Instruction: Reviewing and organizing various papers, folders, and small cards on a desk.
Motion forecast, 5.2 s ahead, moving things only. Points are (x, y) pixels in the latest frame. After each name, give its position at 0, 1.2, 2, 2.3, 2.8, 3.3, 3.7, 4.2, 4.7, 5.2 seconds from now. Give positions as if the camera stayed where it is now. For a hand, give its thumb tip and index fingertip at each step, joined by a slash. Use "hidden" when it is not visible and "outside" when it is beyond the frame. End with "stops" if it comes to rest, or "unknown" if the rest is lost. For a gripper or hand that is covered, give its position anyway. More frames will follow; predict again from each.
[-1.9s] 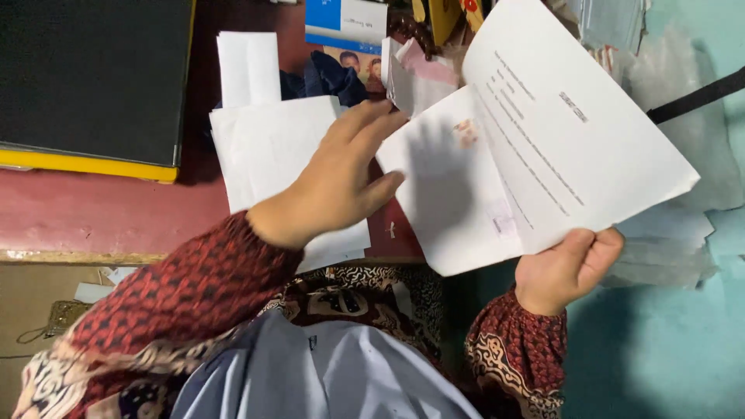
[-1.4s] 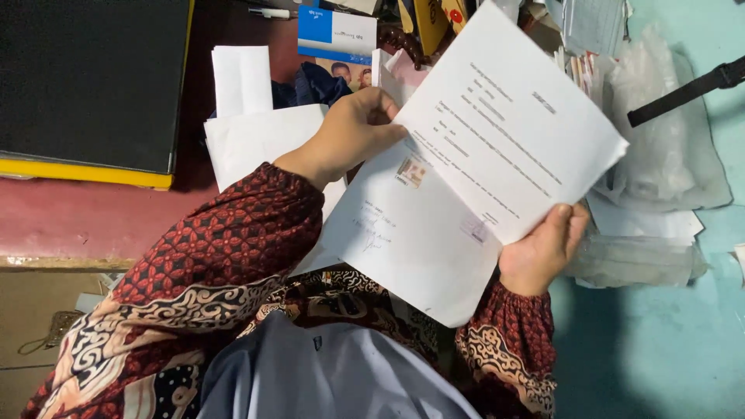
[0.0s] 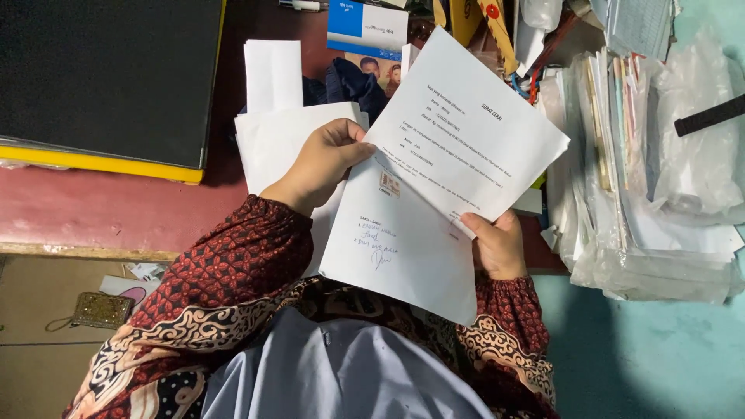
white printed letter with stamp: (433, 186) (416, 233) (433, 218) (432, 199) (432, 194) (412, 204) (402, 211) (393, 278) (319, 240) (330, 236)
left hand: (374, 149)/(369, 146) (362, 168)/(368, 159) (397, 192)/(390, 163) (377, 180)/(387, 184) (380, 183)/(375, 178) (369, 184)/(365, 165) (358, 185)/(335, 119) (395, 243)/(405, 239) (253, 188)/(254, 192) (266, 204)/(255, 163)
right hand: (460, 216)/(473, 186) (482, 214)/(470, 204) (467, 189)/(470, 186) (494, 179)/(495, 173) (465, 191)/(476, 180) (471, 182)/(471, 182) (467, 198)/(469, 206) (401, 254)/(397, 245) (438, 256)/(430, 253) (389, 234)/(387, 221)

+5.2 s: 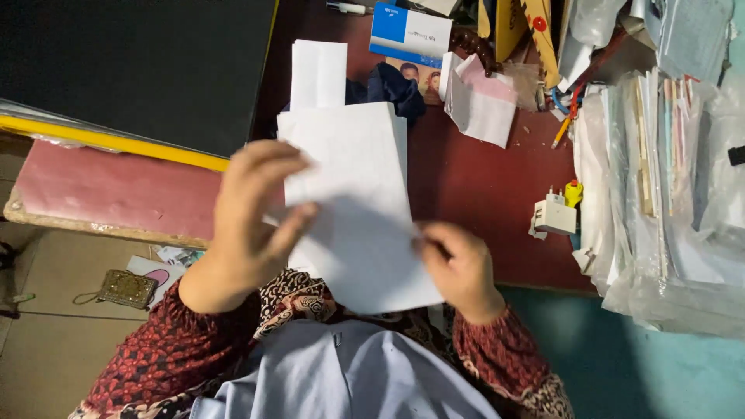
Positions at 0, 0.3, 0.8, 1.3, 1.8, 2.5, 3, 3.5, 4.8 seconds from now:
white printed letter with stamp: (361, 239) (353, 190) (363, 193) (375, 226) (124, 141) (342, 181) (374, 185) (403, 190) outside
stack of folded white papers: (347, 163) (349, 188) (363, 193) (392, 217) (122, 141) (344, 180) (371, 186) (399, 190) outside
long white envelope: (319, 77) (319, 77) (319, 77) (319, 77) (319, 77) (357, 66) hidden hidden hidden
left hand: (311, 204)/(304, 163) (305, 205)/(273, 164) (327, 212)/(292, 162) (317, 217)/(331, 206) (131, 207)/(99, 193) (306, 190)/(300, 176) (333, 196)/(326, 184) (355, 214)/(348, 214) (664, 326)/(708, 293)
right hand: (420, 241)/(419, 229) (416, 199)/(428, 173) (402, 203)/(411, 179) (421, 214)/(428, 204) (353, 162)/(367, 136) (414, 153)/(409, 131) (491, 262)/(419, 216) (417, 276)/(442, 301) outside

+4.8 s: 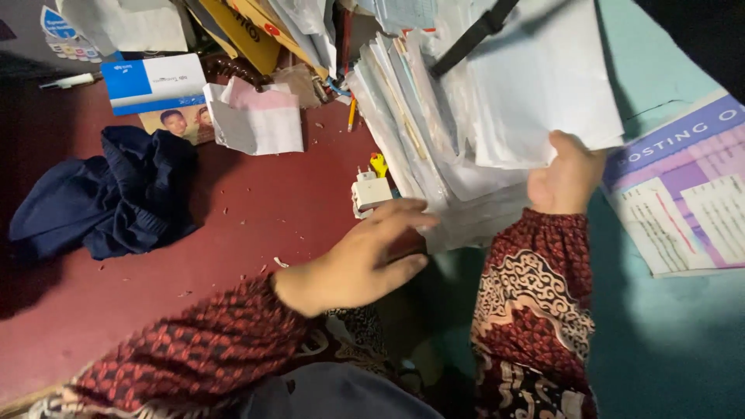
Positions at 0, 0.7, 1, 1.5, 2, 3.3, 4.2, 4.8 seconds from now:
white printed letter with stamp: (545, 81) (529, 82) (502, 70) (490, 70) (503, 64) (429, 83) stops
stack of folded white papers: (545, 81) (525, 84) (496, 74) (488, 74) (505, 65) (480, 81) stops
navy blue cloth: (111, 196) (111, 196) (111, 196) (111, 196) (111, 196) (111, 196) (167, 237) (154, 239)
left hand: (426, 261)/(440, 217) (501, 140)/(496, 97) (496, 134)/(489, 95) (492, 132)/(487, 92) (348, 216)/(357, 183) (128, 244)/(124, 230) (181, 260)/(172, 239) (165, 251)/(163, 239)
right hand: (557, 128)/(589, 125) (543, 116)/(597, 94) (512, 77)/(523, 44) (485, 84)/(486, 64) (499, 83)/(508, 59) (165, 229)/(133, 195) (230, 238)/(211, 192) (364, 210)/(357, 177)

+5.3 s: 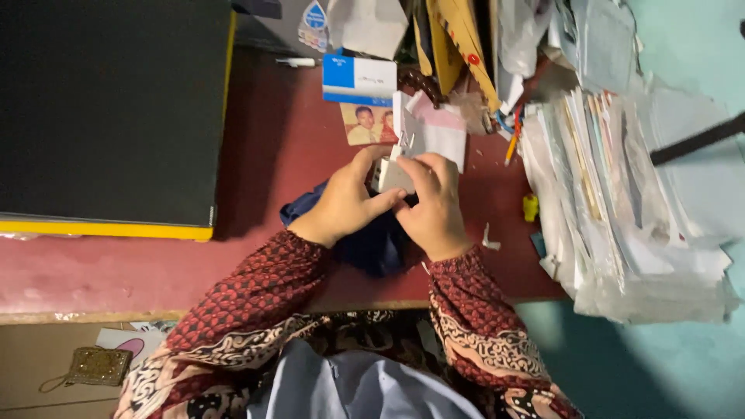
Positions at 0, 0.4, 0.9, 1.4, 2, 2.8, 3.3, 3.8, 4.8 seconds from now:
navy blue cloth: (367, 242) (367, 242) (367, 242) (367, 242) (367, 242) (367, 242) (367, 202) (370, 199) (327, 219)
white USB charger plug: (393, 175) (364, 156) (373, 165) (361, 124) outside hidden hidden hidden hidden
left hand: (407, 194)/(392, 144) (362, 171)/(352, 143) (371, 174)/(370, 153) (344, 132)/(328, 97) outside (361, 100)/(358, 49) (384, 214)/(382, 180) (373, 212)/(377, 167) (323, 243)/(330, 222)
right hand: (400, 190)/(400, 158) (374, 233)/(387, 178) (382, 175)/(386, 141) (362, 135)/(367, 109) outside (387, 104)/(382, 74) (373, 232)/(379, 191) (367, 241)/(372, 200) (310, 295)/(302, 259)

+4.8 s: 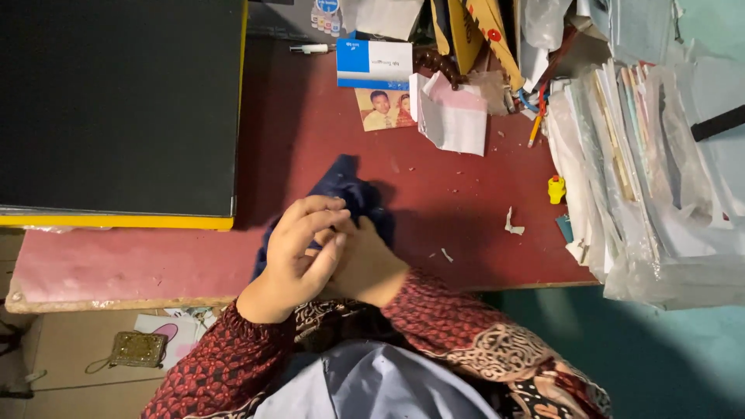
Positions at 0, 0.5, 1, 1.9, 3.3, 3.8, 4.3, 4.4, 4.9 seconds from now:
navy blue cloth: (343, 209) (455, 201) (437, 219) (500, 190) (409, 115) stops
folded pink and white receipts: (449, 114) (449, 114) (449, 114) (449, 114) (443, 89) (433, 77) (414, 105) (409, 122) (381, 124)
left hand: (339, 234)/(346, 213) (339, 243)/(345, 226) (387, 246)/(393, 226) (402, 184)/(405, 173) (381, 138)/(382, 119) (372, 129)/(343, 97) (354, 121)/(349, 101) (356, 125)/(351, 97) (344, 130)/(348, 122)
right hand: (330, 285)/(321, 250) (471, 215)/(446, 187) (427, 258)/(410, 230) (485, 221)/(498, 191) (494, 97)/(500, 94) (509, 88)/(511, 87) (487, 82)/(488, 86) (475, 84)/(476, 89) (434, 96)/(436, 87)

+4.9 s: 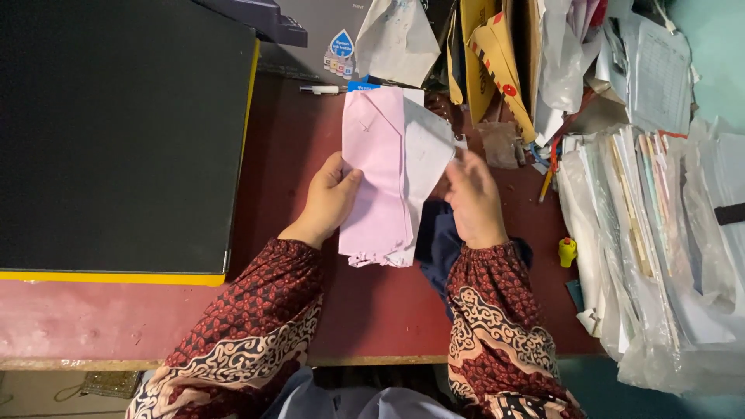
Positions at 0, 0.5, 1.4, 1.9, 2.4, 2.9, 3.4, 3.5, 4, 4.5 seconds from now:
folded pink and white receipts: (390, 175) (400, 181) (400, 162) (417, 163) (407, 175) (406, 181) (403, 186) (400, 184) (372, 181) (391, 195)
left hand: (350, 175)/(355, 166) (376, 174)/(364, 157) (401, 198)/(371, 146) (390, 196)/(364, 139) (351, 177)/(361, 166) (345, 179)/(351, 182) (347, 180)/(366, 185) (346, 179)/(362, 182) (343, 169)/(356, 171) (364, 159)/(370, 147)
right hand: (449, 158)/(451, 145) (443, 171)/(447, 146) (431, 176)/(431, 162) (442, 175)/(446, 161) (468, 144)/(474, 141) (472, 145)/(486, 137) (446, 156)/(486, 140) (435, 159)/(499, 136) (384, 193)/(395, 160) (387, 214)/(376, 194)

